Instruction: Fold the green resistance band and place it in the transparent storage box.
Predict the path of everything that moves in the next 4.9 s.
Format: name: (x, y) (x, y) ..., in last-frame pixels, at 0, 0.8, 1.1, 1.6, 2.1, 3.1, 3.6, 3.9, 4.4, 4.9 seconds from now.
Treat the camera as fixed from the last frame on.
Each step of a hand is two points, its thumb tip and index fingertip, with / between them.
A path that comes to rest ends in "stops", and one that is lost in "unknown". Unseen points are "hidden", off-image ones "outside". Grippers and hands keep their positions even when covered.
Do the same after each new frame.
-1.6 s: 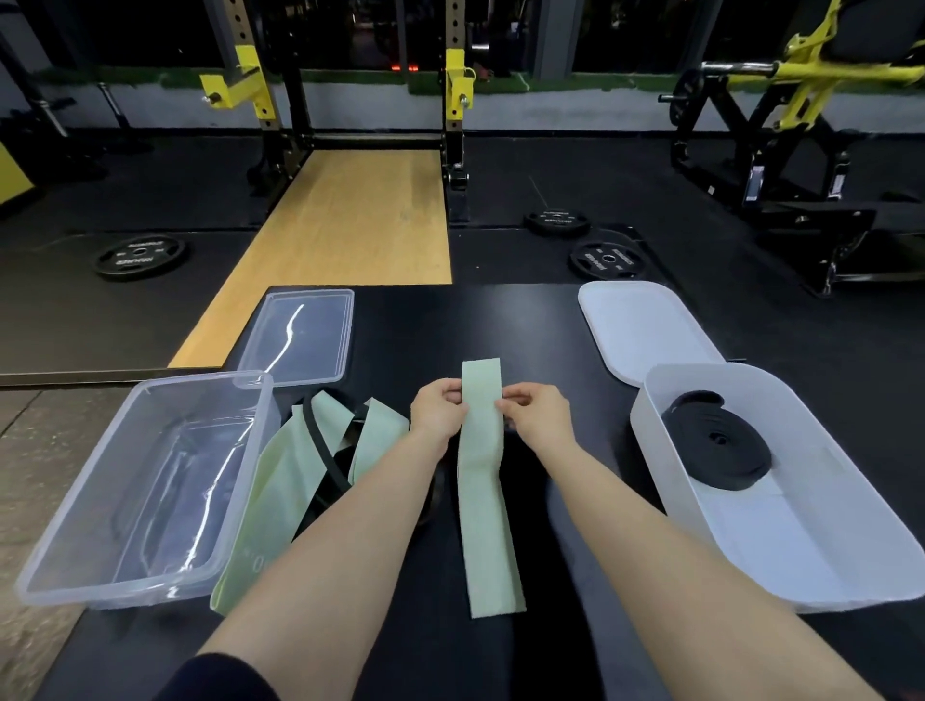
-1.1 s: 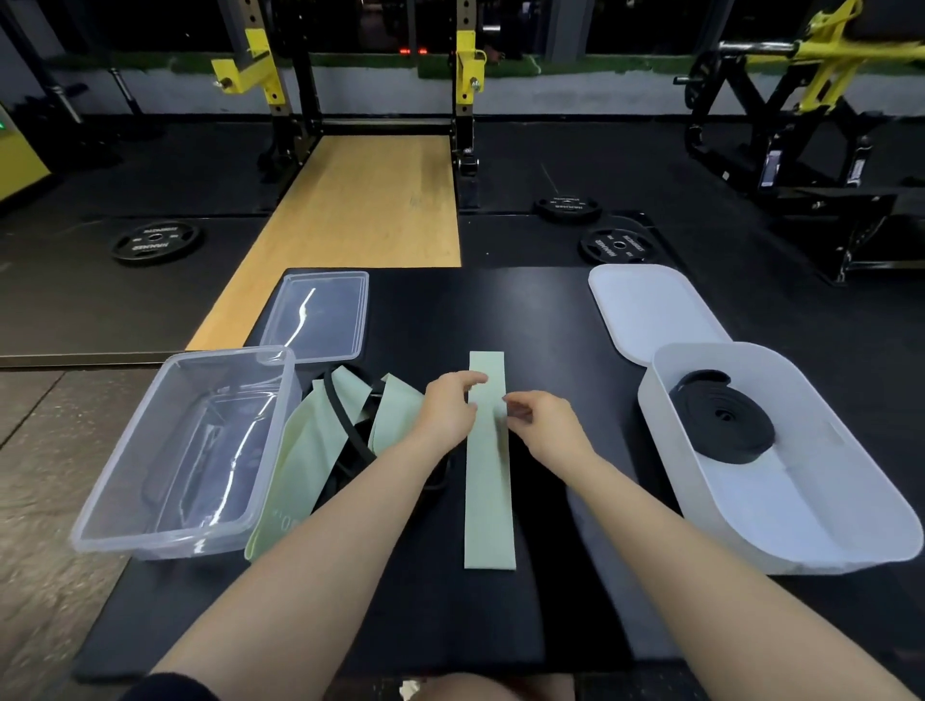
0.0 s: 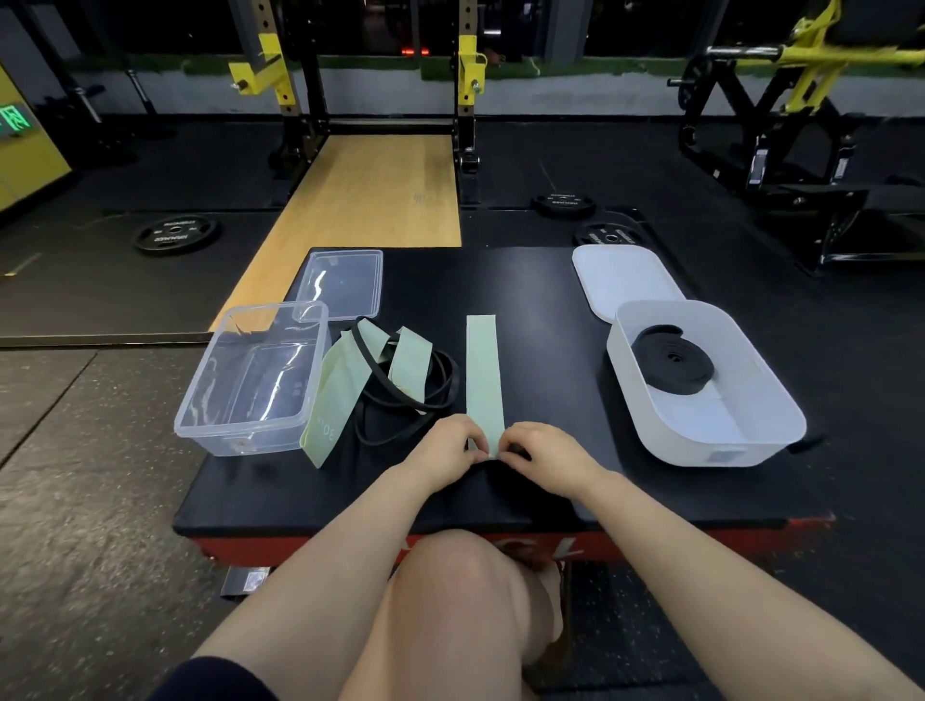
left hand: (484, 450)/(486, 450) (494, 465)/(496, 455) (496, 462)/(498, 461) (494, 460)/(498, 458) (489, 453)/(491, 451) (490, 444)/(490, 447) (493, 439)/(491, 432) (490, 435)/(488, 440) (490, 424)/(489, 421) (486, 424)/(485, 419)
right hand: (501, 452)/(500, 457) (515, 464)/(510, 466) (514, 466)/(508, 465) (514, 458)/(507, 460) (513, 458)/(509, 451) (509, 441)/(506, 438) (506, 438)/(502, 432) (506, 429)/(504, 421) (506, 426)/(504, 422) (508, 421)/(506, 416)

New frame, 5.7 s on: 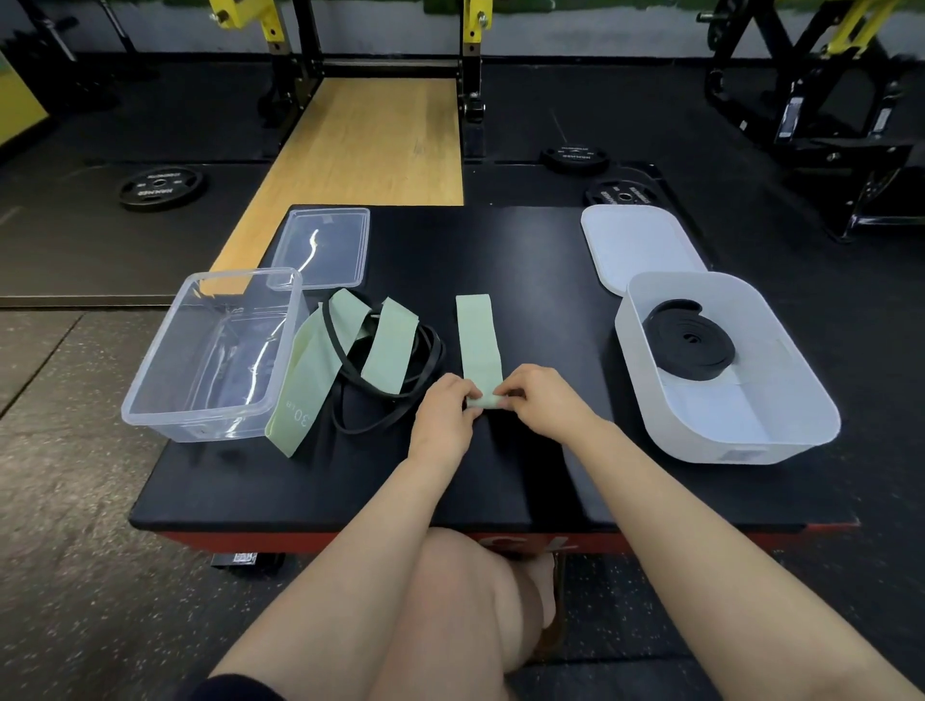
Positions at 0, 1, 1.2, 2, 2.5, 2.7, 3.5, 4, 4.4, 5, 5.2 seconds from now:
short light green resistance band: (478, 354) (478, 345) (479, 345) (482, 371) (483, 399) (484, 398) (482, 392) (483, 388) (484, 385) (482, 379) (481, 377)
left hand: (473, 404)/(474, 393) (471, 384)/(472, 376) (471, 381)/(472, 372) (476, 418)/(476, 398) (480, 443)/(484, 421) (478, 444)/(481, 424) (473, 420)/(475, 410) (476, 415)/(472, 408) (476, 404)/(474, 401) (474, 404)/(471, 392) (476, 397)/(472, 388)
right hand: (502, 396)/(495, 389) (496, 379)/(492, 374) (497, 376)/(493, 375) (502, 412)/(495, 398) (504, 440)/(496, 426) (503, 435)/(496, 421) (499, 423)/(496, 413) (498, 408)/(496, 403) (496, 417)/(496, 402) (496, 396)/(495, 392) (497, 403)/(493, 391)

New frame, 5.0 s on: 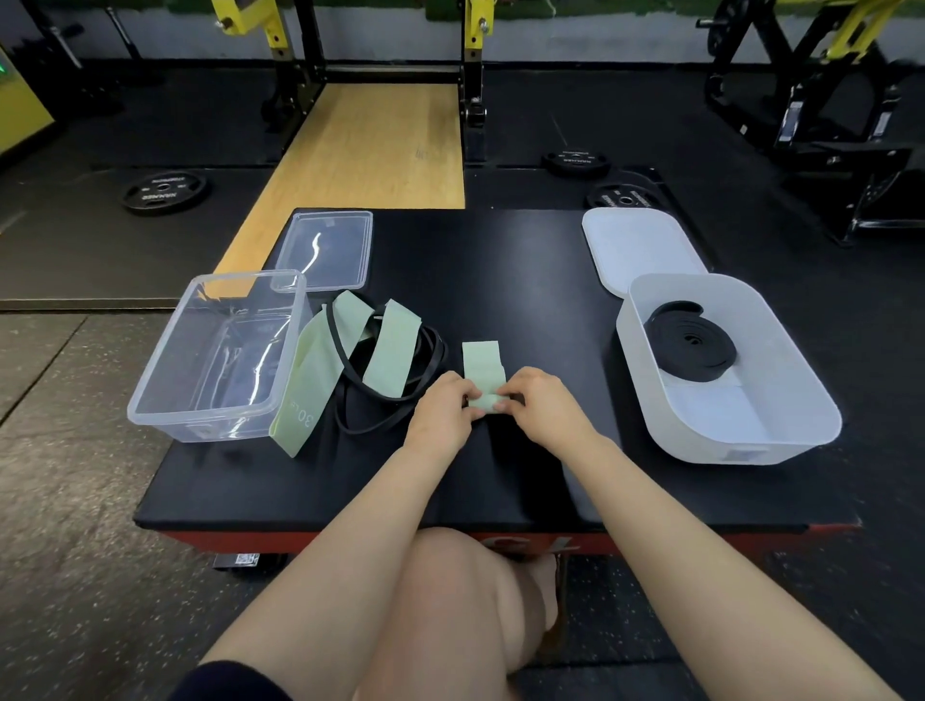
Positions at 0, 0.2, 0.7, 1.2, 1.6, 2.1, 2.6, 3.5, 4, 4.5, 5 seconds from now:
short light green resistance band: (484, 380) (484, 377) (485, 373) (482, 366) (484, 365) (487, 402) (490, 432) (487, 417) (488, 409) (487, 401) (484, 402)
left hand: (477, 404)/(473, 393) (478, 397)/(475, 389) (475, 396)/(475, 377) (471, 376)/(468, 363) (469, 384)/(473, 363) (477, 421)/(478, 398) (479, 441)/(477, 424) (480, 419)/(474, 404) (481, 415)/(481, 396) (479, 402)/(478, 381) (469, 407)/(479, 381)
right hand: (498, 397)/(498, 393) (500, 403)/(496, 392) (503, 383)/(494, 373) (500, 387)/(493, 372) (499, 386)/(493, 366) (502, 421)/(493, 398) (505, 442)/(497, 422) (501, 413)/(494, 400) (496, 412)/(490, 394) (499, 410)/(491, 383) (496, 414)/(490, 392)

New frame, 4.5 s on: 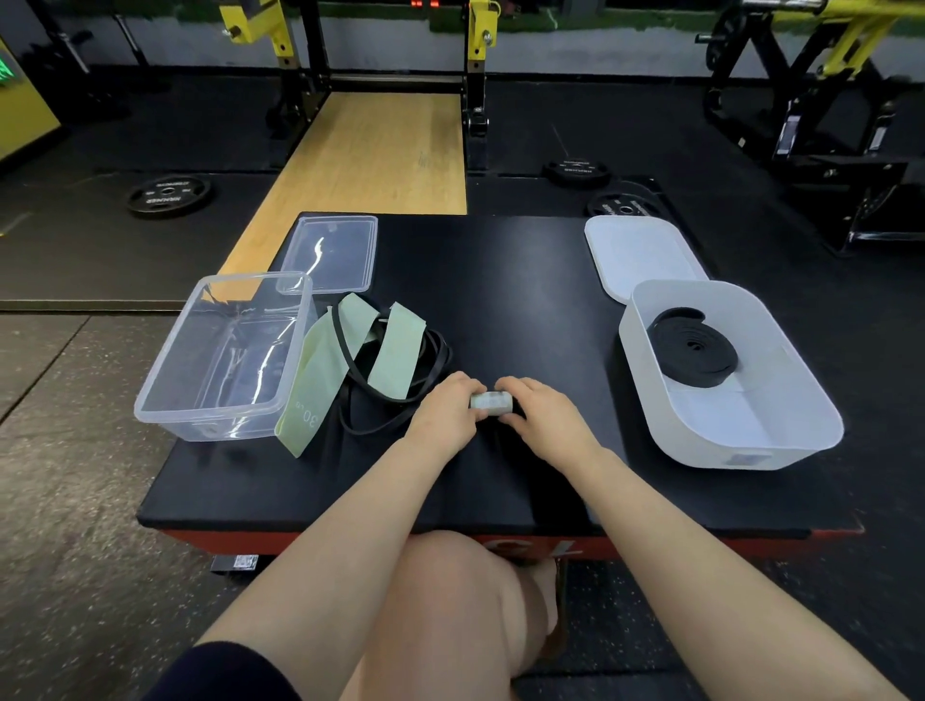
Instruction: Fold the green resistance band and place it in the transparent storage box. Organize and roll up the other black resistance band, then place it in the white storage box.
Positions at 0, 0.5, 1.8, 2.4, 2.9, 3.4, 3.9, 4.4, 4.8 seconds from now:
short light green resistance band: (491, 403) (489, 404) (215, 369) (205, 390) (207, 424) (207, 424) (211, 417) stops
long black loop resistance band: (387, 399) (387, 399) (387, 399) (387, 399) (387, 399) (387, 399) (387, 399) (361, 398) (373, 380)
left hand: (483, 405)/(482, 384) (474, 409)/(484, 383) (207, 367)/(201, 366) (196, 392)/(210, 376) (204, 389)/(209, 398) (188, 395)/(213, 404) (253, 347)/(263, 332) (353, 378)/(377, 359) (382, 356)/(389, 355)
right hand: (502, 413)/(495, 386) (500, 416)/(494, 394) (224, 375)/(228, 362) (212, 398)/(214, 379) (222, 403)/(229, 401) (231, 394)/(230, 392) (311, 340)/(308, 334) (388, 407)/(401, 384) (385, 389)/(399, 381)

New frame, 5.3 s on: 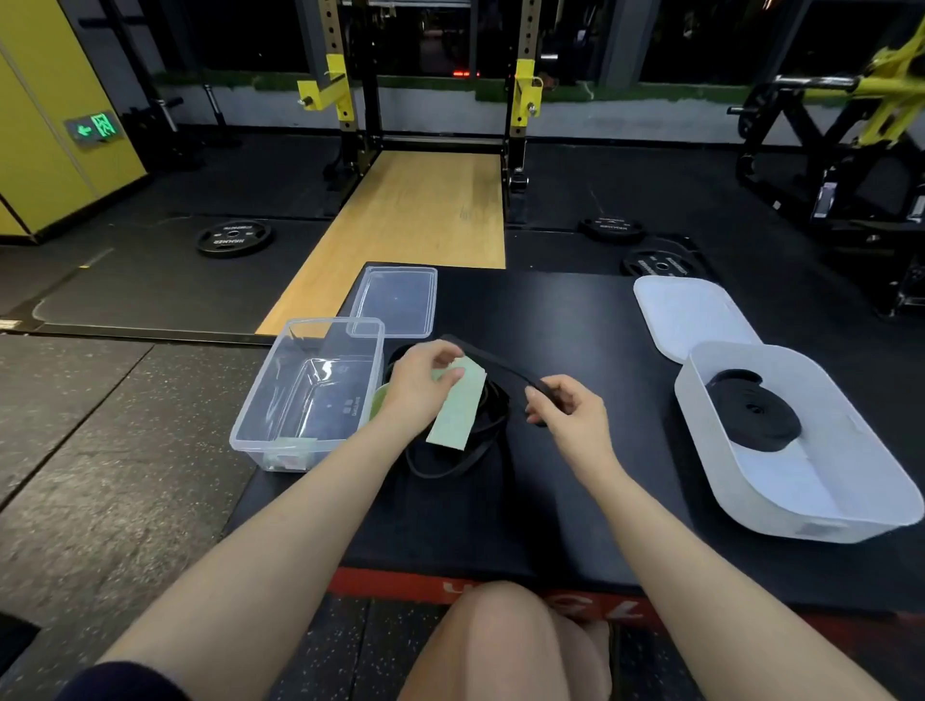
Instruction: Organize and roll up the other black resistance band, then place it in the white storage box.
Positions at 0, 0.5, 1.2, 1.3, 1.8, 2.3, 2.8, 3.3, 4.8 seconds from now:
long light green printed resistance band: (460, 396) (413, 385) (413, 385) (418, 382) (455, 371) (449, 363) (457, 350) (483, 337) (477, 289)
long black loop resistance band: (480, 412) (518, 416) (526, 432) (526, 434) (520, 427) (493, 451) stops
left hand: (459, 366)/(463, 356) (509, 371)/(508, 371) (510, 408)/(512, 402) (477, 396)/(481, 387) (440, 385)/(440, 390) (441, 372)/(445, 356) (442, 349)/(444, 330) (476, 313)/(466, 296) (461, 271)/(453, 267)
right hand: (529, 392)/(529, 398) (532, 449)/(547, 464) (578, 402)/(576, 413) (593, 406)/(588, 420) (595, 403)/(607, 384) (503, 395)/(494, 383) (469, 337)/(469, 336) (484, 280)/(489, 274) (484, 304)/(504, 265)

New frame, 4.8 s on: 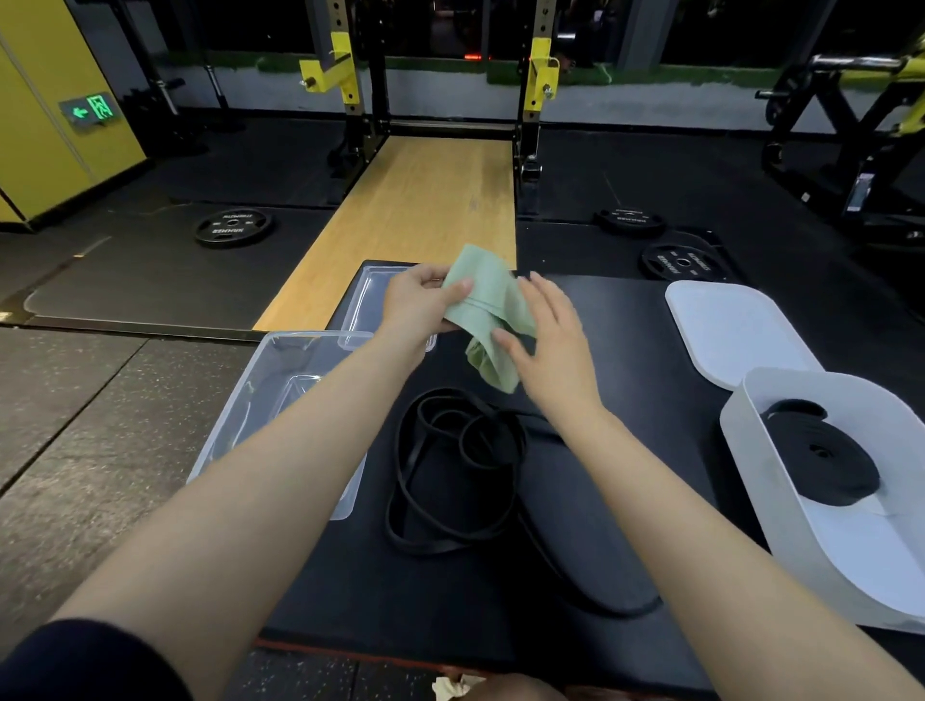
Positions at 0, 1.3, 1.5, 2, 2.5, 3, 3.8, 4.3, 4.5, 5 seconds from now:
long black loop resistance band: (491, 477) (497, 472) (514, 478) (555, 492) (613, 491) (688, 483) (813, 507) (745, 457) (763, 484) (752, 491)
left hand: (469, 284)/(460, 277) (490, 392)/(498, 371) (514, 371)/(515, 369) (612, 337)/(604, 333) (691, 221)/(753, 217) outside unknown
right hand: (497, 324)/(522, 275) (512, 395)/(522, 389) (537, 403)/(550, 400) (612, 363)/(614, 371) (704, 320)/(697, 325) (863, 106)/(900, 144) unknown

